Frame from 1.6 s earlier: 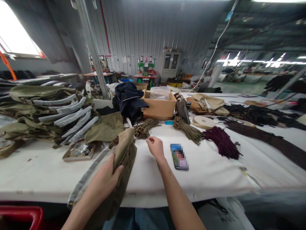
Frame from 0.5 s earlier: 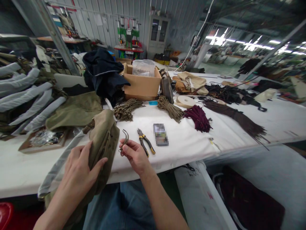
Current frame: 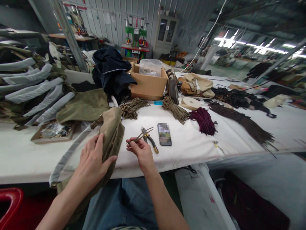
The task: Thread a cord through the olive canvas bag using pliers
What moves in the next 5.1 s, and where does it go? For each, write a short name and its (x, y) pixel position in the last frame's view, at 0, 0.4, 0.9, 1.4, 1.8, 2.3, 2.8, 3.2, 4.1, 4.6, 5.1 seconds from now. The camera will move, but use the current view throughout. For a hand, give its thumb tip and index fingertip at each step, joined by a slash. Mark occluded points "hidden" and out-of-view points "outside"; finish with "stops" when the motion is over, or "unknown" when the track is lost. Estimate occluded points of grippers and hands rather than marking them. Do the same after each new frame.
olive canvas bag: (104, 150) (102, 149) (102, 150) (104, 150) (104, 152) (102, 158) (98, 163) (98, 165) (98, 164) (101, 165) (100, 167)
olive pull cord: (141, 135) (140, 134) (135, 132) (136, 138) (115, 167) (104, 176) (102, 175) (98, 175) (105, 167) (113, 169) (112, 169)
left hand: (114, 152)/(104, 134) (113, 151)/(106, 131) (108, 151)/(107, 133) (106, 150)/(106, 140) (112, 152)/(108, 154) (113, 155)/(109, 158) (108, 160)/(111, 156) (105, 159)/(111, 156) (106, 150)/(112, 146) (112, 152)/(114, 154) (109, 152)/(112, 155)
right hand: (130, 142)/(130, 140) (130, 138)/(130, 136) (119, 141)/(119, 137) (116, 147)/(114, 144) (113, 157)/(106, 150) (109, 159)/(102, 152) (104, 161)/(102, 153) (101, 159)/(109, 143) (109, 150)/(111, 147) (115, 150)/(115, 146) (119, 155)/(112, 147)

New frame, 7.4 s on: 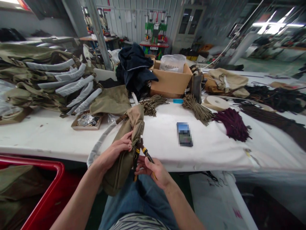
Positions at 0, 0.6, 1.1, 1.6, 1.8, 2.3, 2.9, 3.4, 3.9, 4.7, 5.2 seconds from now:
olive canvas bag: (124, 155) (124, 155) (124, 156) (124, 156) (124, 156) (124, 157) (125, 157) (126, 157) (124, 147) (125, 154) (124, 153)
black and yellow pliers: (142, 155) (142, 155) (143, 157) (143, 157) (143, 157) (143, 158) (145, 159) (163, 148) (164, 145) stops
left hand: (131, 148)/(133, 151) (133, 147)/(133, 153) (134, 148)/(137, 149) (133, 148)/(134, 152) (133, 148)/(133, 153) (134, 149)/(132, 154) (135, 149)/(134, 154) (138, 148)/(137, 154) (137, 151)/(137, 155) (131, 143)/(132, 137) (140, 134)/(133, 140)
right hand: (145, 158)/(136, 159) (142, 155)/(136, 159) (146, 156)/(136, 158) (146, 156)/(136, 159) (146, 156)/(136, 159) (146, 157)/(137, 160) (146, 162)/(138, 163) (163, 153)/(166, 146) (138, 147)/(133, 143) (126, 158)/(137, 136) (133, 150)/(132, 142)

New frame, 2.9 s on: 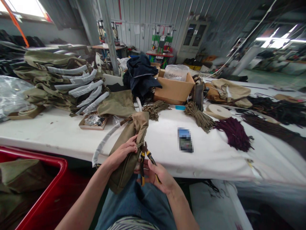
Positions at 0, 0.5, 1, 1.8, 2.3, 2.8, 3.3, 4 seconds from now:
olive canvas bag: (128, 157) (128, 156) (127, 147) (128, 154) (127, 152) (132, 154) (135, 154) (134, 156)
black and yellow pliers: (146, 160) (164, 152) stops
left hand: (137, 149)/(136, 154) (140, 148)/(138, 155) (139, 152)/(139, 156) (134, 143)/(135, 138) (143, 135)/(136, 141) (142, 137)/(137, 128) (152, 141)/(146, 128) (153, 134)/(152, 134)
right hand: (147, 162)/(139, 163) (163, 156)/(167, 150) (140, 148)/(135, 144) (129, 157)/(140, 137) (135, 151)/(135, 143) (143, 154)/(144, 141) (142, 155)/(153, 139) (152, 151)/(150, 136)

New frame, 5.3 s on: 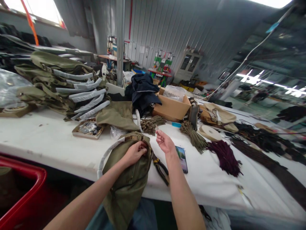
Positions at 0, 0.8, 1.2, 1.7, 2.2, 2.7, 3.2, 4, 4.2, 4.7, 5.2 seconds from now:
olive pull cord: hidden (175, 155) (174, 156) (175, 160) (174, 155) (158, 170) (143, 188) (141, 187) (140, 186) (139, 189) (140, 191)
black and yellow pliers: (160, 167) (160, 167) (160, 167) (160, 167) (160, 167) (160, 167) (160, 167) (176, 191) (168, 196) (163, 188) (161, 187)
left hand: (149, 149)/(148, 148) (152, 149)/(149, 147) (153, 152)/(150, 149) (154, 151)/(150, 152) (154, 151)/(151, 152) (154, 150)/(151, 152) (157, 168)/(153, 168) (155, 172)/(152, 172) (156, 175)/(152, 176) (156, 179)/(150, 178) (156, 182)/(152, 181)
right hand: (156, 131)/(158, 132) (160, 152)/(159, 152) (159, 153)/(158, 152) (158, 159)/(156, 158) (159, 153)/(158, 153) (157, 170)/(152, 167) (149, 186)/(141, 177) (170, 200)/(166, 192) (164, 199)/(160, 204) (160, 190)/(156, 200) (157, 189)/(158, 202)

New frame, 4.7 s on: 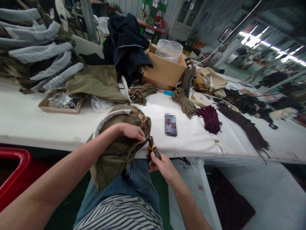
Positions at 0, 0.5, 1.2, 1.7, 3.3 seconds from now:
black and yellow pliers: (153, 150) (152, 150) (150, 153) (149, 154) (154, 126)
left hand: (147, 144)/(142, 144) (147, 147)/(144, 146) (148, 148)/(145, 147) (148, 149)/(146, 147) (102, 133)/(102, 132)
right hand: (151, 152)/(148, 159) (148, 152)/(149, 161) (151, 152)/(146, 156) (150, 153)/(144, 156) (152, 140)/(153, 143)

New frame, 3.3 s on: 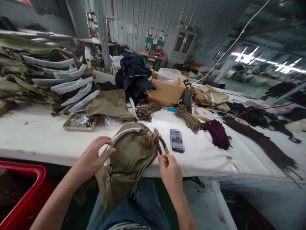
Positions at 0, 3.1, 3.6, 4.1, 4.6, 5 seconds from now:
right hand: (159, 156)/(160, 159) (127, 150)/(126, 154) stops

